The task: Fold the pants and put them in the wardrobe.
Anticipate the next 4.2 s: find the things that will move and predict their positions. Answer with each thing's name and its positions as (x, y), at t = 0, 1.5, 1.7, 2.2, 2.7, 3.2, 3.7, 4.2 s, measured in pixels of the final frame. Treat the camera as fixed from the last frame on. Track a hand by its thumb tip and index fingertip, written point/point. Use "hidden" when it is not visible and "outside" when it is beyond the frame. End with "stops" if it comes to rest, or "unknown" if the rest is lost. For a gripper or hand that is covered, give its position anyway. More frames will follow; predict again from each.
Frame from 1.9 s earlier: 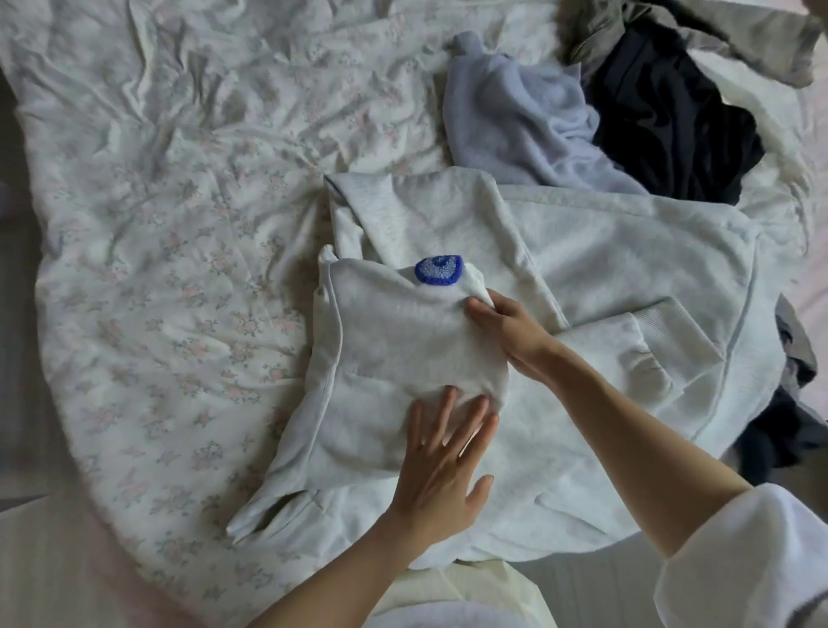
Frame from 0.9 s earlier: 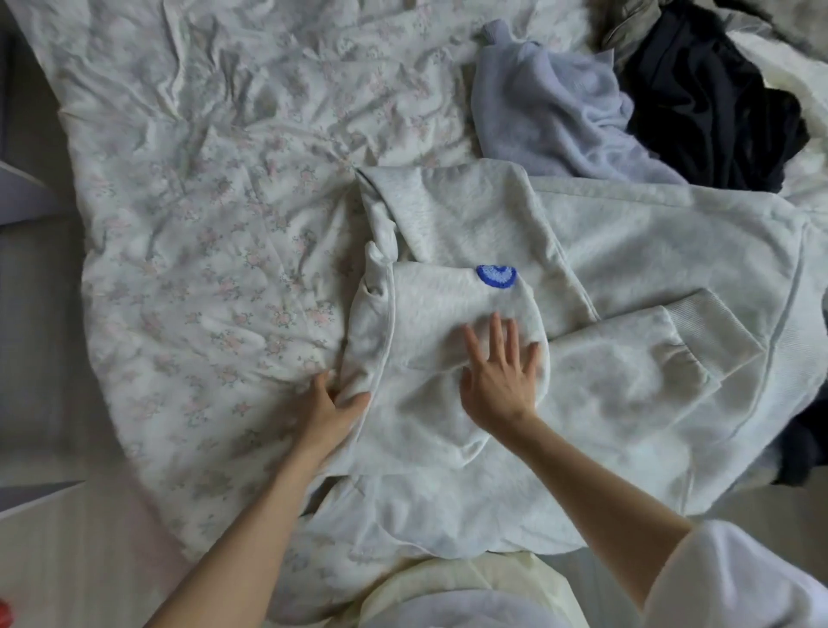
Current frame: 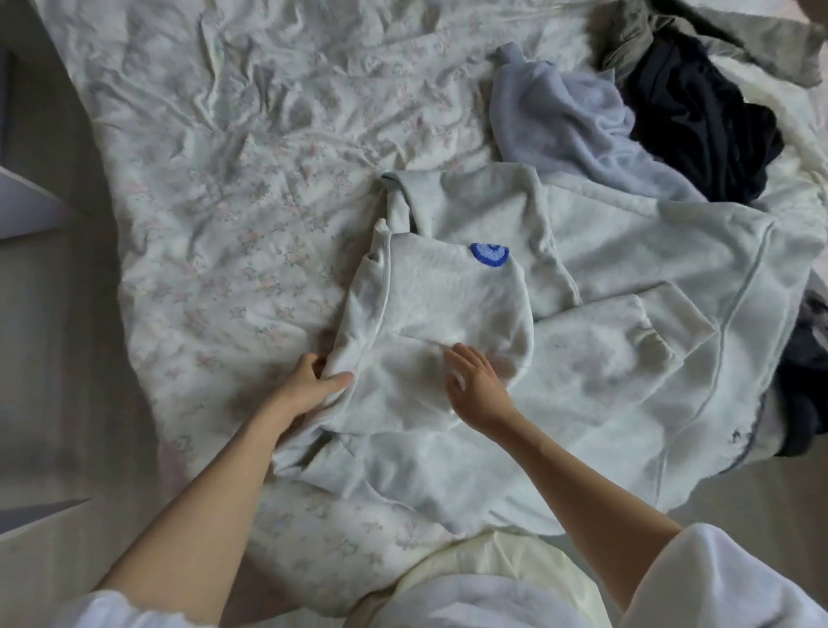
light grey hoodie: (550, 356) (595, 386) (612, 382) (702, 425) (673, 402) (667, 376) (686, 338) (577, 263)
left hand: (353, 373)/(328, 363) (520, 251)/(527, 281) (561, 264)/(523, 206) (815, 307)/outside (752, 323)/(765, 266) (657, 239)/(592, 213) (624, 206)/(615, 200) (436, 144)/(422, 136)
right hand: (450, 378)/(439, 367) (565, 451)/(544, 413) (601, 463)/(587, 427) (722, 507)/(712, 467) (708, 480)/(707, 460) (823, 305)/outside (813, 261)/(822, 253) (653, 100)/(651, 84)

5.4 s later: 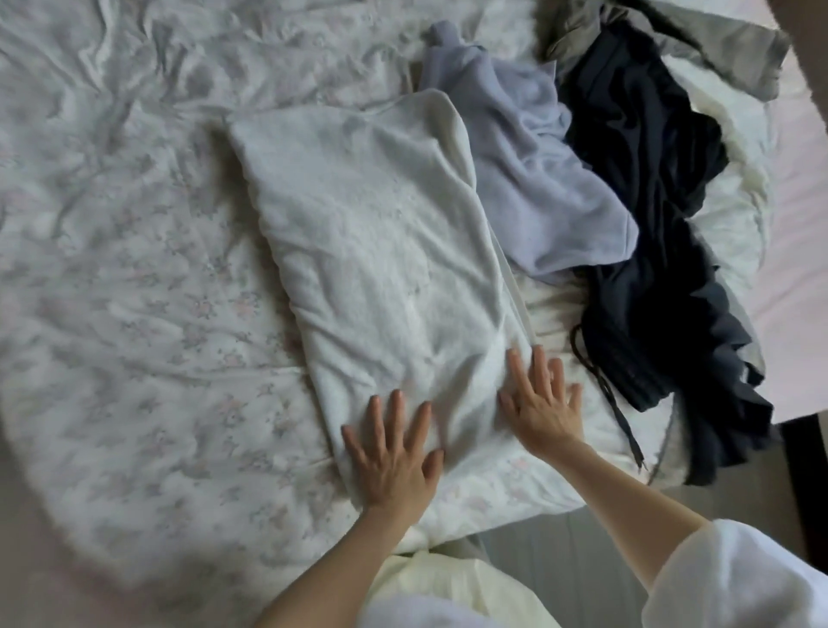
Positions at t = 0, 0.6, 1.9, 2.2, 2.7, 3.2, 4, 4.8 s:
light grey hoodie: (388, 285) (401, 304) (389, 259) (382, 223) (385, 235) (384, 237) stops
left hand: (435, 452)/(420, 404) (375, 448)/(344, 452) (226, 170)/(252, 178) (275, 138)/(251, 127) (361, 243)/(349, 215) (367, 225)/(349, 199) (267, 190)/(272, 199) (277, 172)/(274, 183)
right hand: (502, 387)/(517, 345) (535, 414)/(538, 407) (519, 198)/(501, 189) (463, 128)/(475, 120) (394, 240)/(392, 210) (387, 233)/(385, 202) (353, 179)/(343, 154) (283, 141)/(294, 147)

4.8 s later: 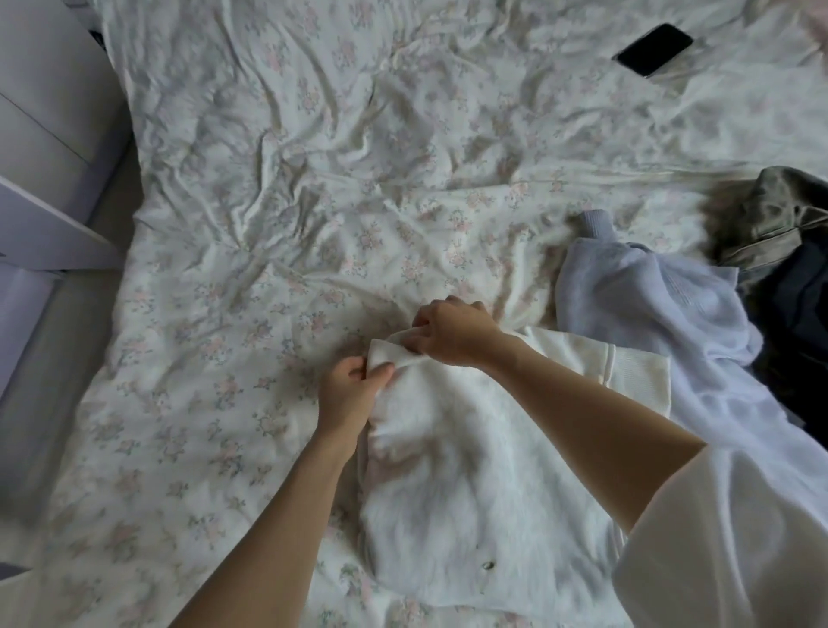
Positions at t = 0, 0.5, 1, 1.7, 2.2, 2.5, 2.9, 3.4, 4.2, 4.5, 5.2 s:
light grey hoodie: (505, 473) (502, 466) (509, 470) (506, 469) (505, 466) (510, 461) (510, 457) (510, 464) hidden hidden hidden
left hand: (391, 363)/(385, 371) (371, 333)/(380, 342) (388, 345)/(394, 330) (389, 314)/(391, 332) (365, 315)/(364, 300) (462, 431)/(442, 377) (396, 431)/(358, 413) (414, 459)/(386, 426) unknown
right hand: (405, 331)/(413, 330) (446, 300)/(438, 280) (514, 363)/(514, 370) (571, 355)/(579, 367) (580, 323)/(580, 318) (528, 417)/(514, 380) (631, 440)/(666, 403) (613, 488)/(615, 511) unknown

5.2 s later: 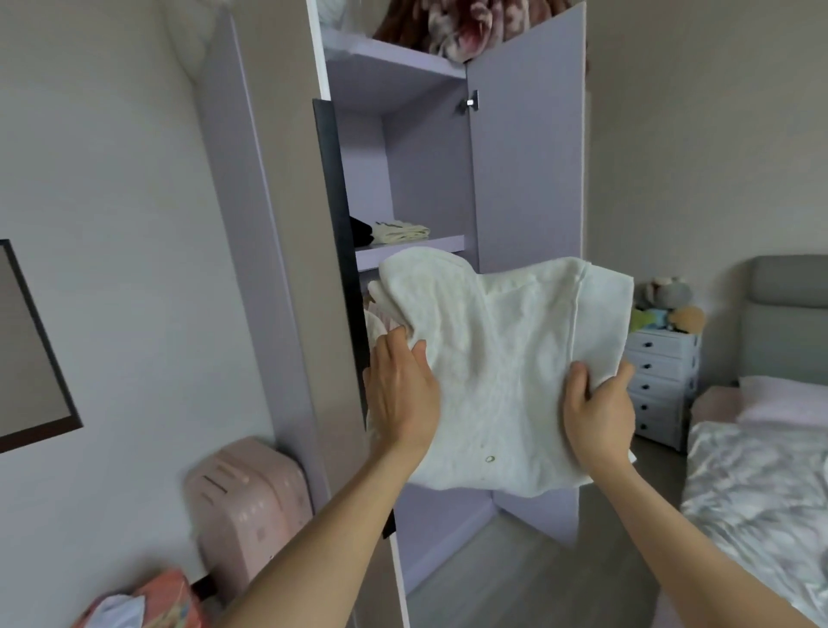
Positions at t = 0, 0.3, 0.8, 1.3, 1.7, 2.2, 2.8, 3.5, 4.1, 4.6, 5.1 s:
light grey hoodie: (498, 375) (497, 319) (479, 234) (425, 190) (406, 192) (393, 217) (391, 223) (385, 232) (398, 218) (398, 218) hidden
left hand: (413, 341)/(404, 335) (442, 294)/(436, 292) (435, 225)/(431, 224) (386, 182)/(384, 182) (371, 185)/(367, 186) (390, 198)/(381, 193) (381, 217)/(366, 224) (374, 217)/(363, 218) (392, 199)/(389, 196) (473, 254)/(474, 250) (651, 392)/(661, 395)
right hand: (582, 365)/(600, 363) (554, 312)/(569, 309) (514, 229)/(522, 226) (454, 179)/(460, 173) (429, 174)/(432, 171) (394, 202)/(391, 202) (399, 215)/(397, 214) (389, 211)/(386, 218) (417, 209)/(413, 208) (504, 264)/(499, 263) (670, 432)/(666, 433)

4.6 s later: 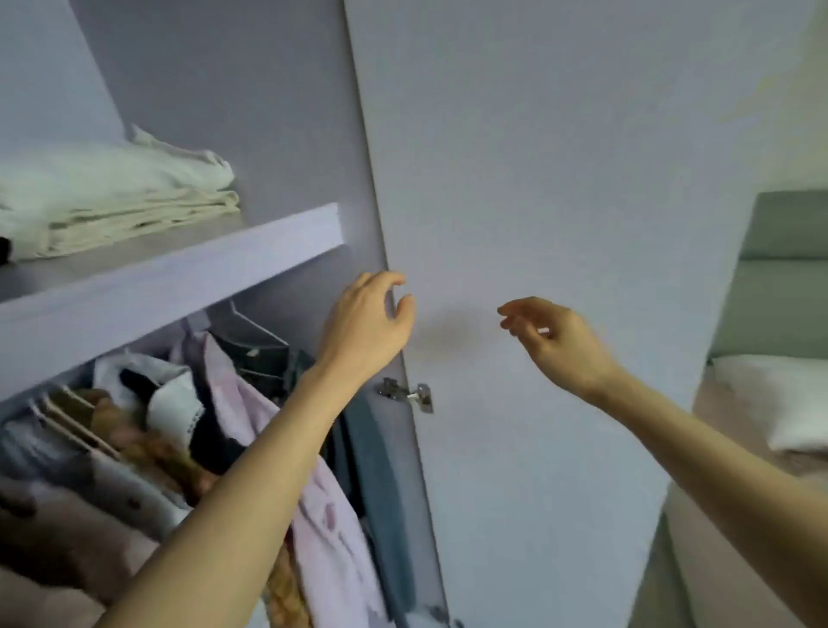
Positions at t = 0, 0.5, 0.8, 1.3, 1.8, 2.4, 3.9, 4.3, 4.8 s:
left hand: (408, 289)/(404, 270) outside unknown
right hand: (518, 317)/(493, 309) outside unknown

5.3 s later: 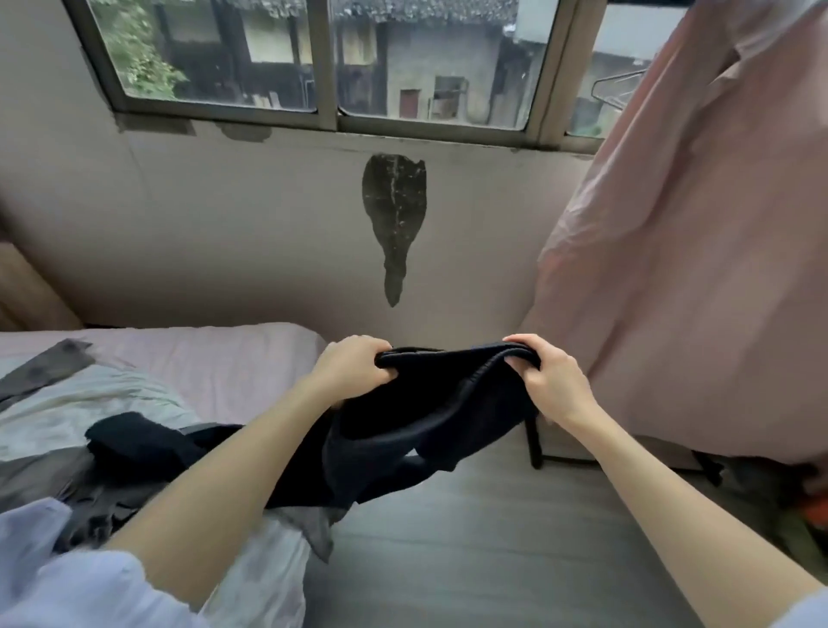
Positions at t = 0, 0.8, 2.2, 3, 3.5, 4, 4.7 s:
black drawstring pants: (369, 434) (598, 476) (548, 441) (580, 441) (393, 456) (84, 493) outside
left hand: (391, 367)/(390, 367) (585, 372)/(590, 321) (647, 336)/(687, 334) (606, 321)/(616, 297) (363, 391)/(359, 362) outside outside
right hand: (511, 355)/(501, 340) (772, 377)/(776, 381) (659, 340)/(684, 298) (695, 300)/(690, 264) (429, 314)/(409, 286) outside outside

